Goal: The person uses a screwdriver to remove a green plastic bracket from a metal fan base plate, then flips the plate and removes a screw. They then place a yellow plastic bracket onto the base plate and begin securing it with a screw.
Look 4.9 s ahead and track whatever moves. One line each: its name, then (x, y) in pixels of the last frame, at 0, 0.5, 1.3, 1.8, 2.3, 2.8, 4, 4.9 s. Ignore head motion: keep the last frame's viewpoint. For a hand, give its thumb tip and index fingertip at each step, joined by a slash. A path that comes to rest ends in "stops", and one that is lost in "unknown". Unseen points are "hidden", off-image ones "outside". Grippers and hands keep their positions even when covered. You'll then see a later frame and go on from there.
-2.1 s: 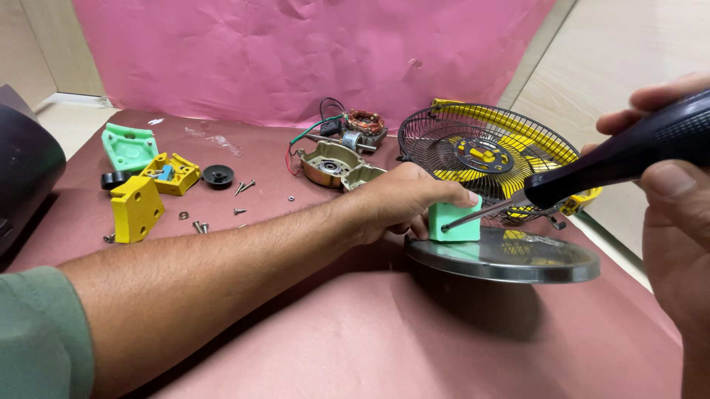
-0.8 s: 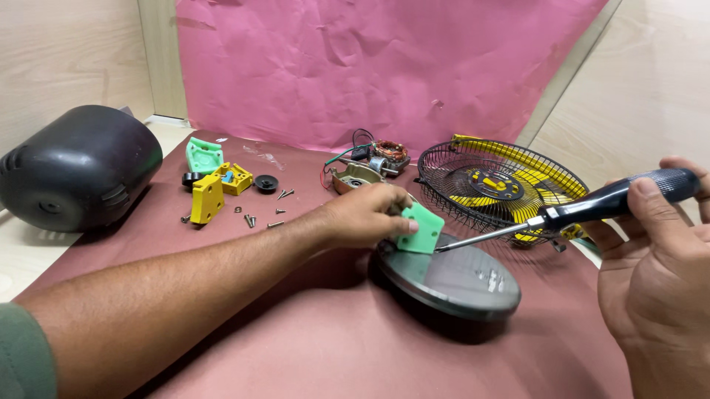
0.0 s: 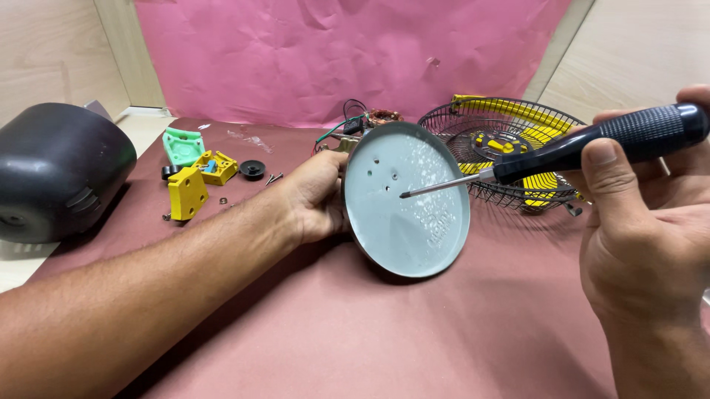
round metal base plate: (406, 201) (400, 226) (369, 237) stops
black-handled Phillips screwdriver: (555, 156) (510, 170) (457, 137) (485, 82) (436, 120) (425, 117) (426, 110) (418, 128)
left hand: (366, 159)/(386, 168) (375, 189)/(360, 211) (355, 207)/(350, 186) (346, 195)/(352, 180) (350, 202)/(352, 187) (348, 203)/(352, 192) stops
right hand: (600, 144)/(669, 97) (538, 153)/(610, 111) (471, 133)/(510, 39) (452, 111)/(559, 3) (421, 115)/(483, 27) (424, 88)/(470, 17) (448, 47)/(459, 7) outside/(480, 69)

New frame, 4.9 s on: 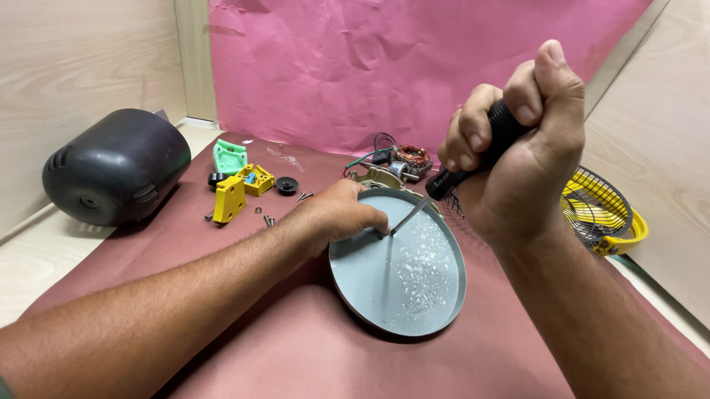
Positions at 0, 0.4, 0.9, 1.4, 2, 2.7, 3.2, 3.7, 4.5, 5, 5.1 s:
black-handled Phillips screwdriver: (463, 166) (425, 166) (458, 169) (440, 156) (446, 155) (448, 163) (450, 157) (463, 163) (461, 162) (446, 155) (444, 153)
right hand: (563, 56)/(522, 123) (467, 50)/(453, 115) (525, 52)/(516, 110) (531, 15)/(483, 94) (523, 48)/(496, 83) (522, 61)/(503, 107) (533, 41)/(502, 89) (558, 57)/(523, 90) (551, 71)/(522, 74) (475, 99)/(493, 57) (483, 106)/(493, 62)

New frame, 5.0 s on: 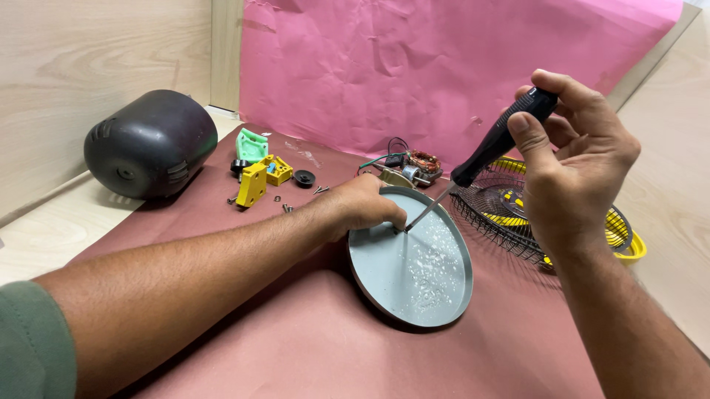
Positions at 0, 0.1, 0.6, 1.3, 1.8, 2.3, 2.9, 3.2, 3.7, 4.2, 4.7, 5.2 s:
round metal base plate: (410, 258) (411, 258) (412, 255) (415, 258) (416, 255) (472, 284) (540, 321) (550, 331) (547, 328) (546, 329) (534, 322) (420, 268)
black-handled Phillips screwdriver: (479, 158) (481, 157) (485, 159) (490, 152) (499, 151) (578, 164) (664, 207) (681, 215) (685, 217) (685, 223) (686, 208) (567, 239)
left hand: (401, 226)/(404, 213) (401, 225)/(403, 212) (404, 224)/(404, 210) (408, 226)/(407, 211) (410, 223)/(411, 212) (476, 247)/(477, 238) (547, 281)/(545, 276) (558, 289)/(561, 284) (562, 290)/(562, 286) (558, 289)/(560, 283) (542, 279)/(543, 273) (438, 243)/(439, 224)
right hand: (513, 110)/(534, 75) (521, 118)/(534, 79) (516, 112)/(534, 88) (541, 131)/(543, 97) (534, 126)/(555, 94) (626, 138)/(648, 101) outside outside outside outside outside (560, 176)/(552, 157)

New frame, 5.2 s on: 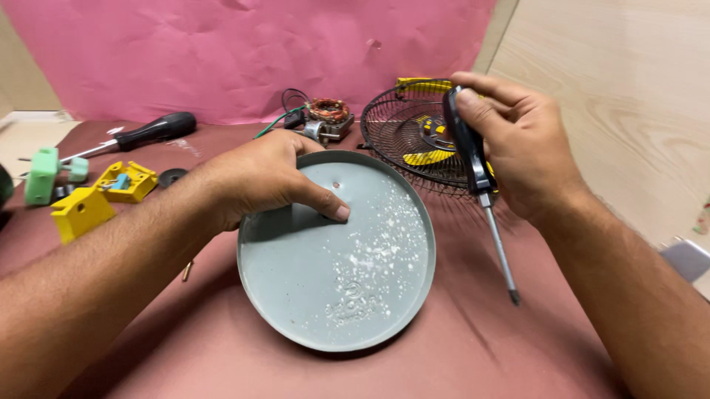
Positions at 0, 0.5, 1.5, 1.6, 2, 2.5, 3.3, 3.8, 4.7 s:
round metal base plate: (336, 252) (249, 268) (225, 285) (222, 282) (213, 256) (201, 195) (216, 268) (218, 268) (209, 271)
black-handled Phillips screwdriver: (479, 177) (353, 234) (300, 270) stops
black-handled flathead screwdriver: (128, 140) (128, 140) (111, 138) (119, 144) (171, 131) (303, 42) (334, 180) (329, 185) (321, 193)
left hand: (346, 218)/(347, 190) (241, 232)/(243, 202) (186, 246)/(208, 211) (185, 247)/(205, 205) (181, 224)/(194, 180) (177, 170)/(177, 127) (196, 230)/(202, 205) (196, 229)/(204, 211) (199, 226)/(197, 211)
right hand: (462, 96)/(450, 74) (308, 199)/(298, 177) (164, 148)/(132, 109) (170, 151)/(147, 115) (202, 136)/(207, 127) (335, 53)/(337, 63) (359, 165)/(356, 154) (350, 177)/(341, 164) (348, 190)/(329, 177)

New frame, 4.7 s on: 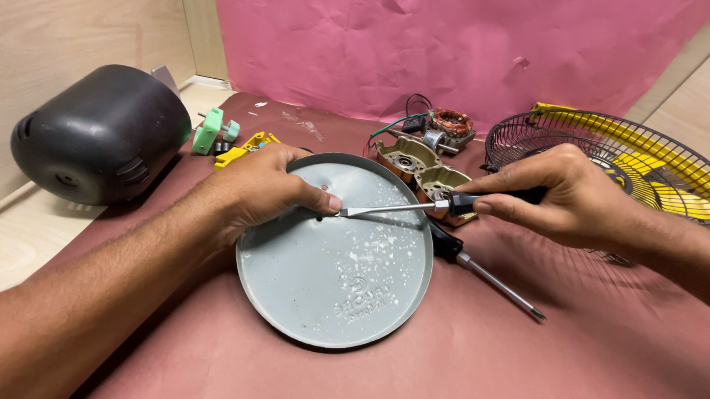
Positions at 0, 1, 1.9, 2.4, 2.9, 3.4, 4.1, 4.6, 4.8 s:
round metal base plate: (335, 250) (339, 250) (365, 170) (351, 295) (347, 328) (377, 293) (374, 281) stops
green plastic bracket: hidden hidden hidden (327, 238) (343, 281) (369, 265) (355, 254) stops
black-handled flathead screwdriver: (457, 204) (470, 206) (608, 152) (527, 268) (513, 299) (528, 310) (506, 347) (498, 361) (496, 363)
left hand: (340, 207)/(335, 193) (337, 206)/(338, 192) (328, 150)/(335, 134) (284, 307)/(305, 276) outside/(319, 282) (352, 328)/(374, 212) (361, 280)/(359, 248) (353, 296)/(368, 251) (355, 296)/(364, 255)
right hand: (486, 207)/(467, 189) (479, 209)/(471, 192) (656, 173)/(606, 164) (570, 305)/(557, 266) (546, 325)/(536, 292) (568, 345)/(555, 304) (563, 393)/(525, 331) outside/(514, 344) outside/(506, 344)

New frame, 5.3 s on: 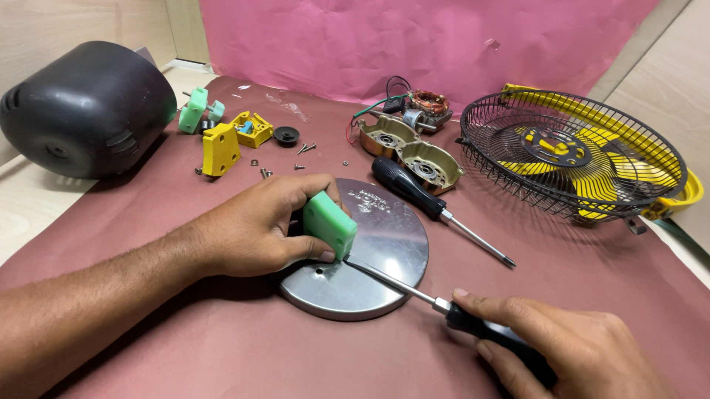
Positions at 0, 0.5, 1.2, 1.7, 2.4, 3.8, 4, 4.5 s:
round metal base plate: (351, 248) (347, 247) (350, 239) (347, 238) (350, 236) (320, 229) stops
green plastic bracket: (330, 225) (329, 227) (329, 220) (330, 220) (328, 219) (306, 212) stops
black-handled Phillips screwdriver: (434, 207) (434, 207) (434, 207) (434, 207) (434, 207) (429, 212) (426, 218) (362, 263)
black-handled flathead screwdriver: (463, 317) (460, 307) (469, 260) (467, 242) (468, 260) (436, 206) (432, 206) (422, 209)
left hand: (333, 259)/(332, 229) (328, 260)/(332, 225) (332, 251)/(335, 218) (332, 251)/(333, 221) (333, 247)/(336, 209) (489, 301)/(491, 267) (465, 304)/(467, 284) (310, 307)/(287, 284)
right hand: (486, 349)/(467, 297) (479, 332)/(466, 290) (500, 279)/(475, 250) (502, 255)/(460, 225) (494, 281)/(465, 247) (463, 226)/(429, 200) (456, 223)/(423, 203) (440, 229)/(413, 200)

